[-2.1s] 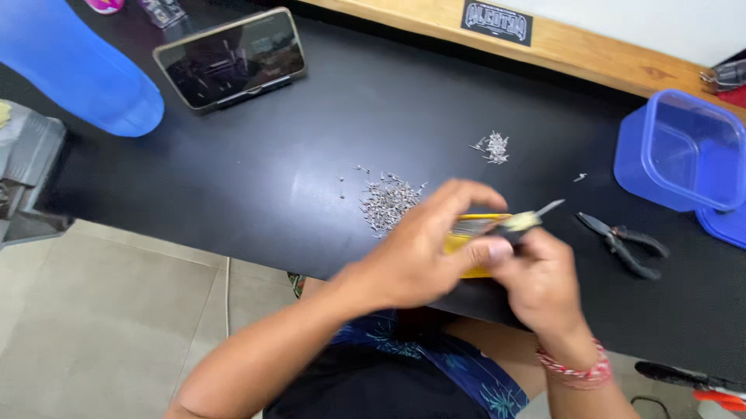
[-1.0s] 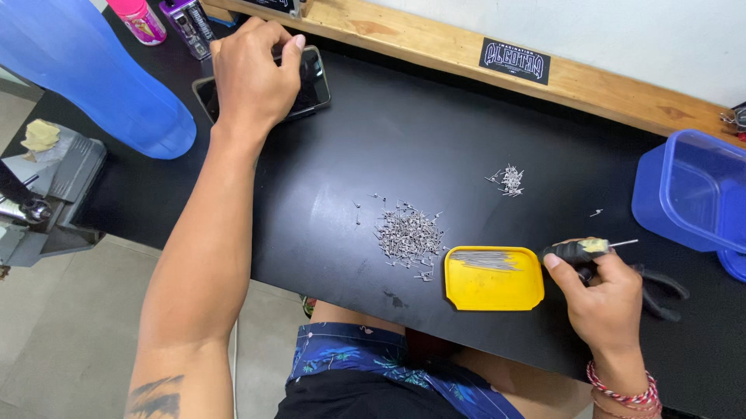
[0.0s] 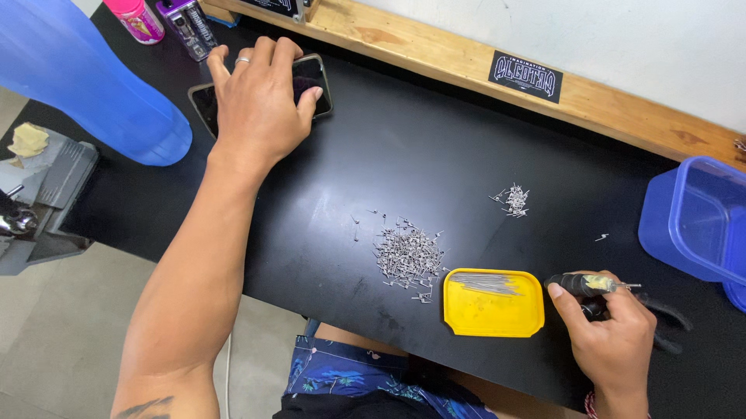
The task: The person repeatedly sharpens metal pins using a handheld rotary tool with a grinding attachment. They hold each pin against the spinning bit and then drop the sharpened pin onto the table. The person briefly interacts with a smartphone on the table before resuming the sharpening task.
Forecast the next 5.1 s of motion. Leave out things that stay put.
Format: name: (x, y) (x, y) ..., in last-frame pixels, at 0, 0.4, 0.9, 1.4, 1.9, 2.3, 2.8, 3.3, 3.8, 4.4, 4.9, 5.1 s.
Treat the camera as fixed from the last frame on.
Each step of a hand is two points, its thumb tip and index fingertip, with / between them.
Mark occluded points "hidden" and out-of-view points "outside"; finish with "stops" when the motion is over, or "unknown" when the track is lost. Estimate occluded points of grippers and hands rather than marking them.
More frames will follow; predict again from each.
left hand: (317, 93)/(295, 61) (321, 101)/(294, 61) (308, 82)/(296, 59) (293, 80)/(297, 55) (218, 59)/(236, 39) (197, 103)/(189, 66) (198, 102)/(220, 80) (217, 110)/(222, 82) (271, 109)/(215, 76) (209, 116)/(213, 76) (217, 120)/(215, 77) (217, 119)/(216, 78)

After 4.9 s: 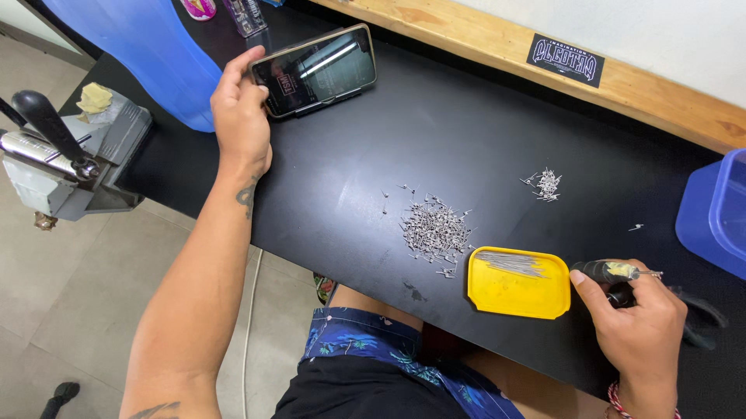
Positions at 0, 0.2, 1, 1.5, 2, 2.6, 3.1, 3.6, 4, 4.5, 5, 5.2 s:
black rotary tool with yellowish tape: (607, 271) (607, 271) (608, 271) (607, 272) (606, 272) (606, 275) (609, 277) (609, 277) (609, 275) (624, 273) (623, 253) (599, 224)
left hand: (262, 91)/(264, 50) (262, 90)/(264, 51) (284, 109)/(265, 41) (288, 106)/(261, 41) (283, 107)/(255, 45) (270, 100)/(260, 53) (268, 103)/(263, 56) (272, 95)/(263, 55) (274, 93)/(264, 55) (258, 131)/(231, 74) (437, 236)/(458, 217) (509, 248)/(530, 225)
right hand: (581, 273)/(593, 273) (582, 274)/(593, 272) (581, 275)/(592, 273) (580, 274)/(589, 272) (580, 274)/(590, 272) (580, 274)/(593, 276) (582, 277)/(595, 277) (581, 276)/(597, 278) (582, 274)/(596, 277) (596, 273)/(614, 273) (591, 253)/(605, 255) (569, 230)/(591, 223)

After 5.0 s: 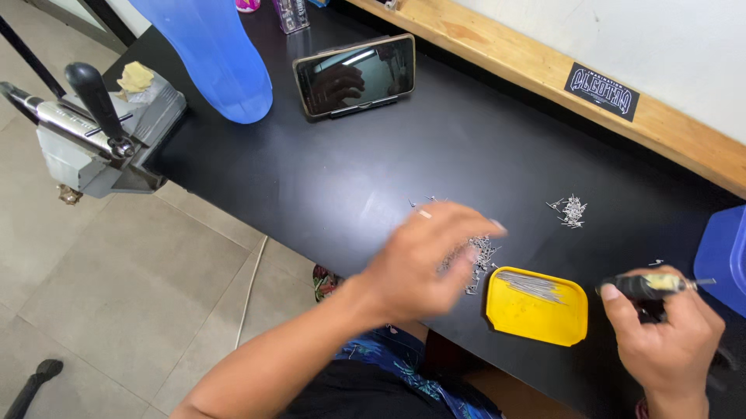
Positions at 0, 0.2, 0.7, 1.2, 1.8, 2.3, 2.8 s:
black rotary tool with yellowish tape: (645, 285) (624, 254) (597, 250) (609, 256) (605, 256) stops
left hand: (472, 250)/(496, 233) (548, 270)/(572, 249) (607, 269)/(633, 233) (474, 121)/(481, 101) (400, 40)/(378, 39) stops
right hand: (612, 283)/(625, 286) (593, 257)/(616, 252) (572, 254)/(586, 263) (579, 260)/(601, 256) (574, 261)/(596, 258) stops

